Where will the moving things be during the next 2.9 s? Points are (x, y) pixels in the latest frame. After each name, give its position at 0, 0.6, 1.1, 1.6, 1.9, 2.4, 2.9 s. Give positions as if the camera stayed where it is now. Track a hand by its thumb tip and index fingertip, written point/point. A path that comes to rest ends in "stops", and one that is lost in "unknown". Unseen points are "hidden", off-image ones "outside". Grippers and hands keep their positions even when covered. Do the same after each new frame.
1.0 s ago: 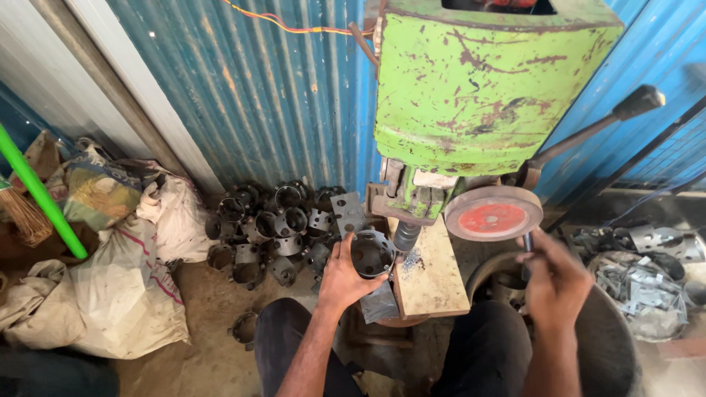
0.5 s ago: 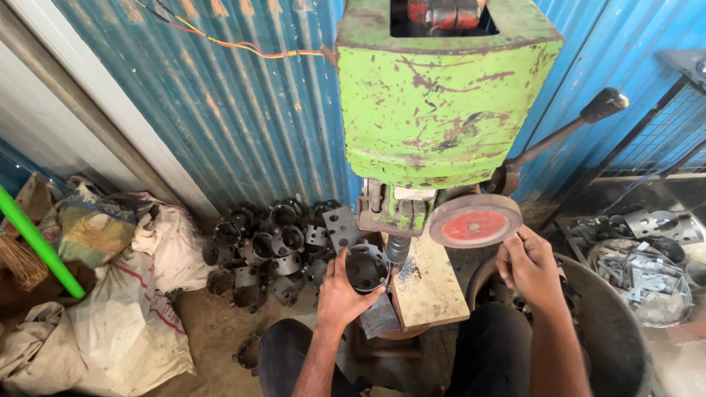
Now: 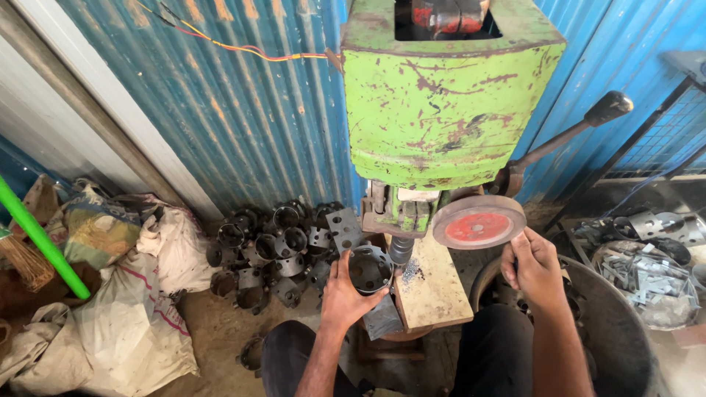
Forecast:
right hand: (517, 231)/(501, 244) (527, 229)/(507, 249) (525, 228)/(504, 244) (524, 230)/(505, 251) (523, 242)/(523, 214) (515, 238)/(512, 217) (512, 238)/(512, 215)

